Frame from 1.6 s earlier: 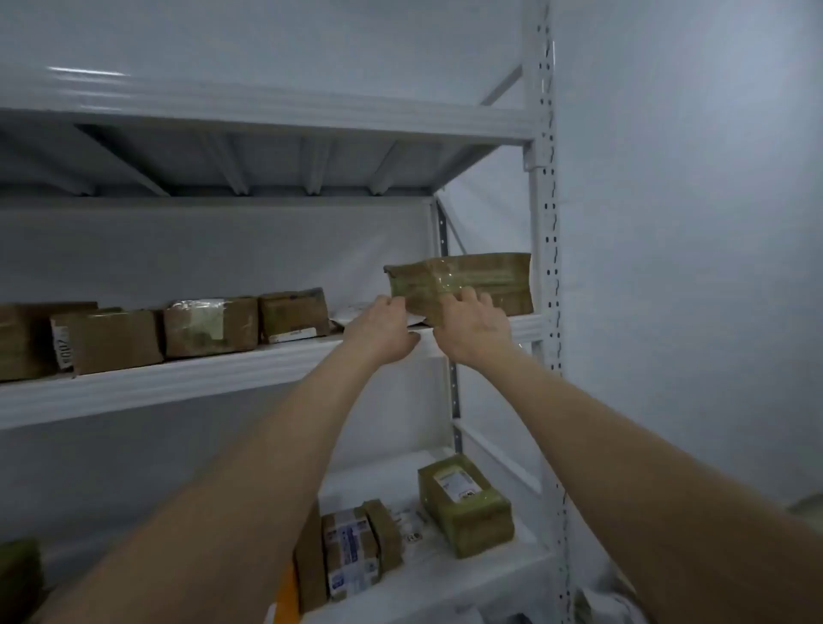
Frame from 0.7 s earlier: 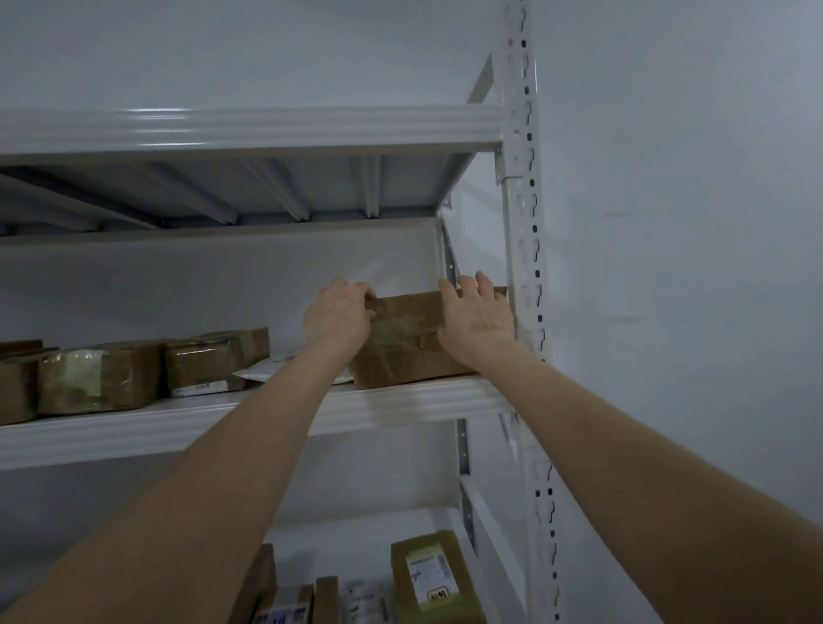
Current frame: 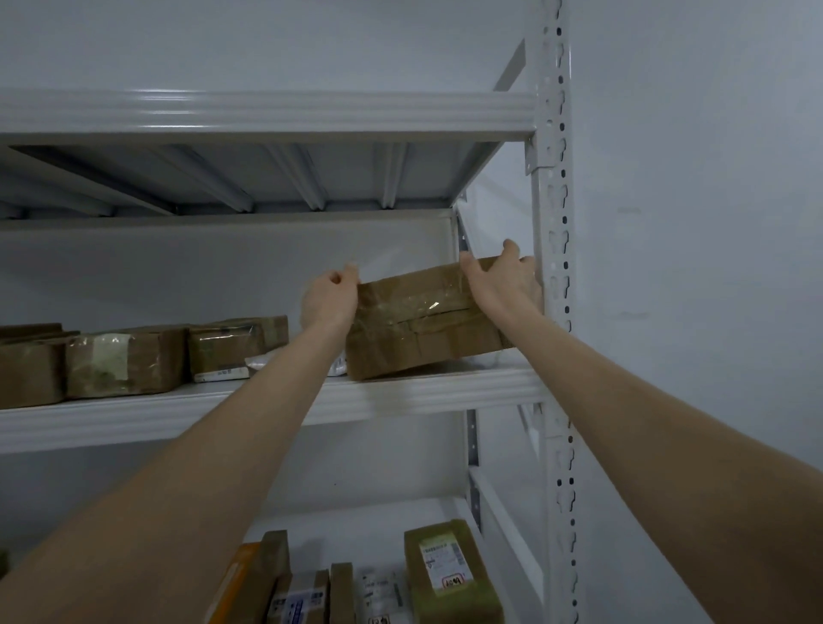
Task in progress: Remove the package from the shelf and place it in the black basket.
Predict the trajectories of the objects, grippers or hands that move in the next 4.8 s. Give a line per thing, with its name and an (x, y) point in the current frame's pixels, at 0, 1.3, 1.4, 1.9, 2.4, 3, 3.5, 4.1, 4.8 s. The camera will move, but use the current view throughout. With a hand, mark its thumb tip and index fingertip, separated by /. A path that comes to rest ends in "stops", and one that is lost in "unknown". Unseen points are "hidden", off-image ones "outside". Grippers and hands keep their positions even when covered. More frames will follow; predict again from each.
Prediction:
large brown cardboard box: (430, 318) (432, 278) (434, 280) (454, 323) (450, 336) (450, 328) (450, 326) (452, 326) (439, 327)
white plastic mailer bag: (264, 362) (264, 362) (264, 362) (264, 362) (264, 362) (264, 362) (264, 362) (325, 355) (300, 363)
left hand: (346, 260)/(355, 284) (379, 307)/(364, 276) (378, 305)/(365, 276) (426, 353)/(409, 286) (419, 366)/(409, 268) (413, 357)/(410, 270) (391, 341)/(380, 275) (283, 354)/(299, 345) (280, 343)/(278, 345)
right hand: (468, 250)/(510, 240) (454, 306)/(502, 263) (454, 302)/(488, 269) (427, 337)/(434, 296) (434, 362)/(438, 263) (440, 343)/(446, 265) (422, 337)/(436, 267) (369, 342)/(369, 291) (353, 336)/(381, 324)

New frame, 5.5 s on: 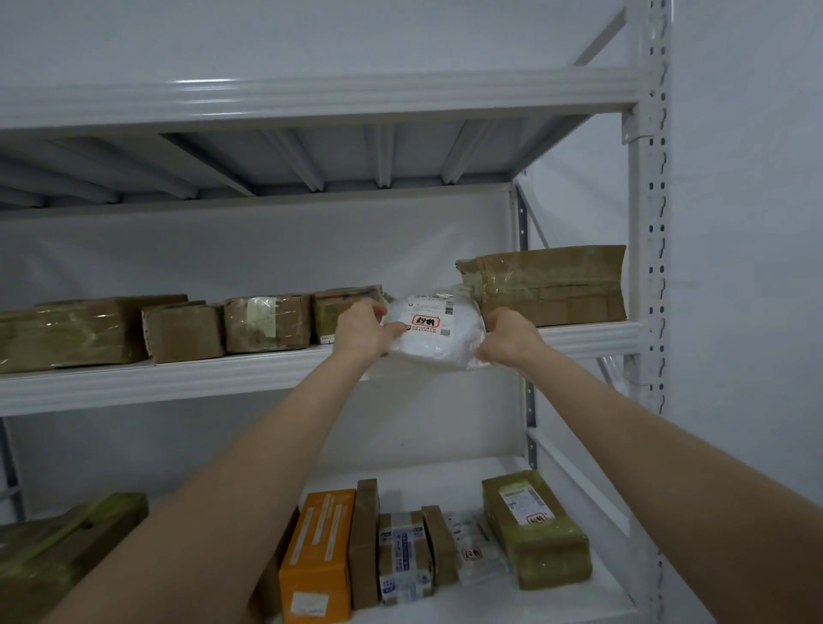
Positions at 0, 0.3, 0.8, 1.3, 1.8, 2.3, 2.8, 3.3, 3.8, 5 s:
white plastic mailer bag: (433, 329) (431, 331) (433, 344) (413, 383) (314, 500) outside outside outside outside outside
left hand: (405, 325)/(385, 315) (402, 357)/(383, 337) (393, 348)/(378, 332) (373, 398)/(353, 371) (270, 519)/(246, 489) outside outside outside outside outside
right hand: (483, 354)/(486, 332) (461, 329)/(479, 343) (456, 362)/(466, 347) (432, 403)/(442, 363) (340, 511)/(347, 472) outside outside outside outside outside

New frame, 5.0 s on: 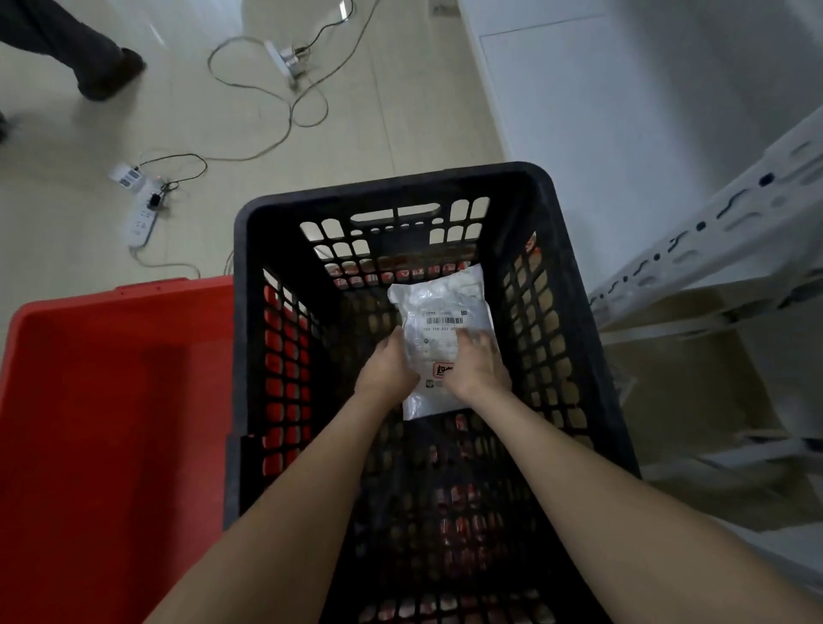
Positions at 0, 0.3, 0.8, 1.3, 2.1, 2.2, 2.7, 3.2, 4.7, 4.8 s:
white plastic mailer bag: (445, 337) (442, 340) (455, 360) stops
left hand: (414, 373)/(400, 327) (405, 390)/(399, 325) (475, 452)/(517, 342) unknown
right hand: (449, 371)/(461, 325) (456, 370)/(473, 326) (584, 499)/(641, 398) unknown

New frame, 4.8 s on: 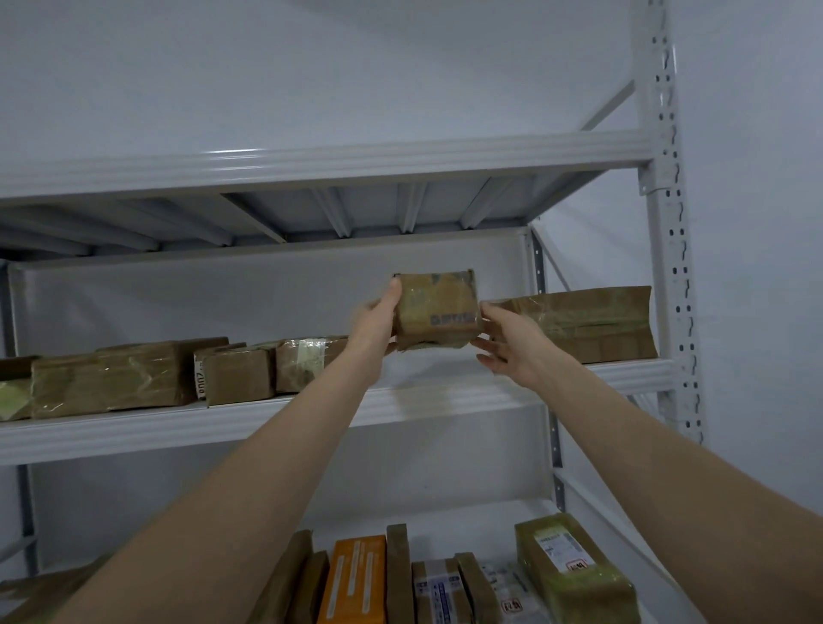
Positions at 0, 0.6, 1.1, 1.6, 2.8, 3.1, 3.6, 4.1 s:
small brown box with white label: (436, 309) (442, 311) (437, 325) (447, 334) (424, 328) (341, 365) outside outside
left hand: (397, 280)/(404, 302) (418, 314)/(411, 311) (418, 314)/(413, 290) (440, 297)/(406, 296) (385, 342)/(371, 313) (290, 367)/(285, 345) outside outside
right hand: (475, 308)/(470, 314) (460, 333)/(468, 320) (450, 341)/(505, 280) (453, 336)/(467, 295) (445, 330)/(453, 318) (369, 351)/(375, 343) (55, 574)/(66, 567) outside

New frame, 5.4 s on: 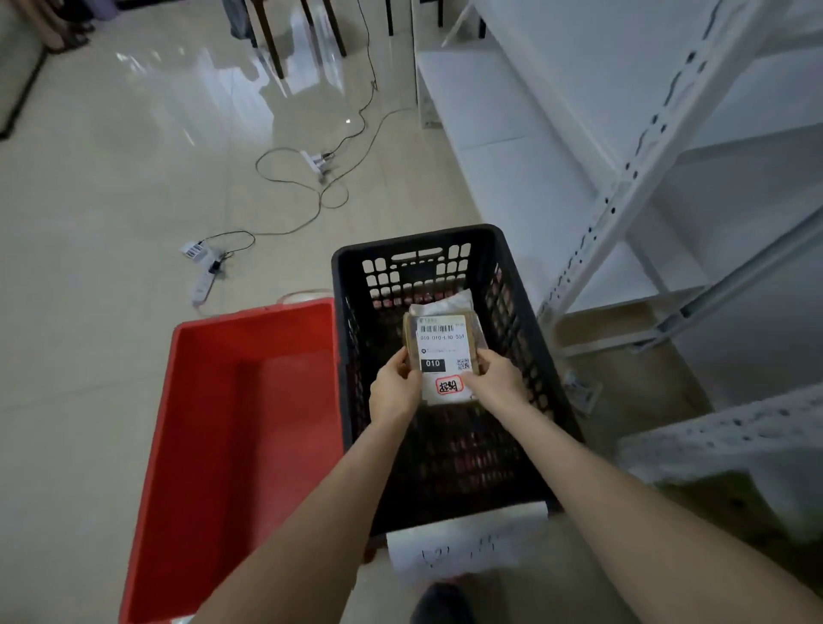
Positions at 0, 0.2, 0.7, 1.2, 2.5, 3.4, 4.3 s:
small brown box with white label: (444, 356) (422, 332) (399, 323) (400, 321) outside hidden hidden
left hand: (418, 363)/(407, 343) (401, 341)/(394, 325) (390, 337)/(374, 324) (409, 346)/(388, 322) outside unknown
right hand: (464, 371)/(462, 357) (438, 351)/(437, 339) (412, 336)/(410, 332) (425, 341)/(436, 313) outside unknown

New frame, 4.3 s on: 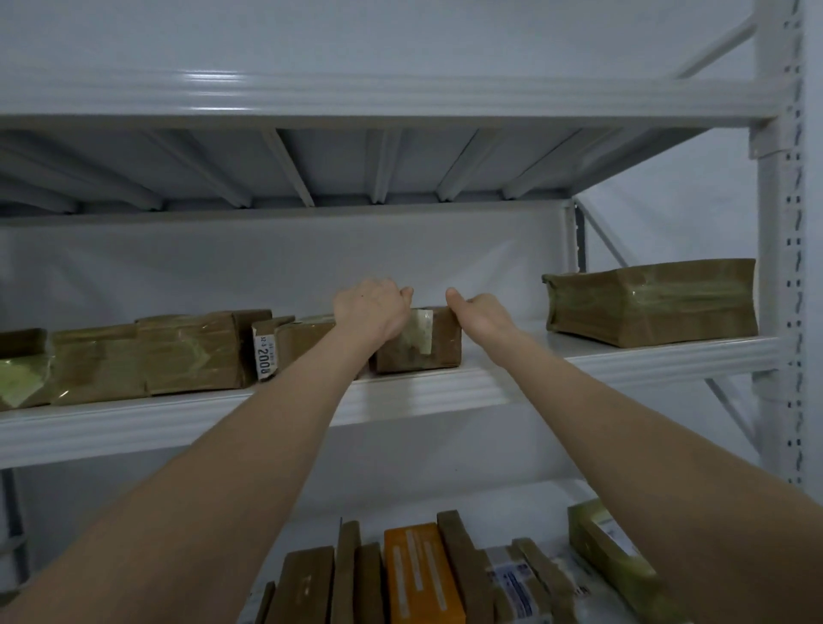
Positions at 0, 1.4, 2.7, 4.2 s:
small brown box with shiny tape: (418, 338) (530, 282) (528, 282) (469, 354)
left hand: (406, 281)/(386, 294) (457, 244)/(471, 274) (519, 278)/(486, 273) (427, 365)/(395, 309)
right hand: (451, 287)/(465, 321) (564, 276)/(546, 298) (552, 275)/(543, 287) (497, 370)/(489, 314)

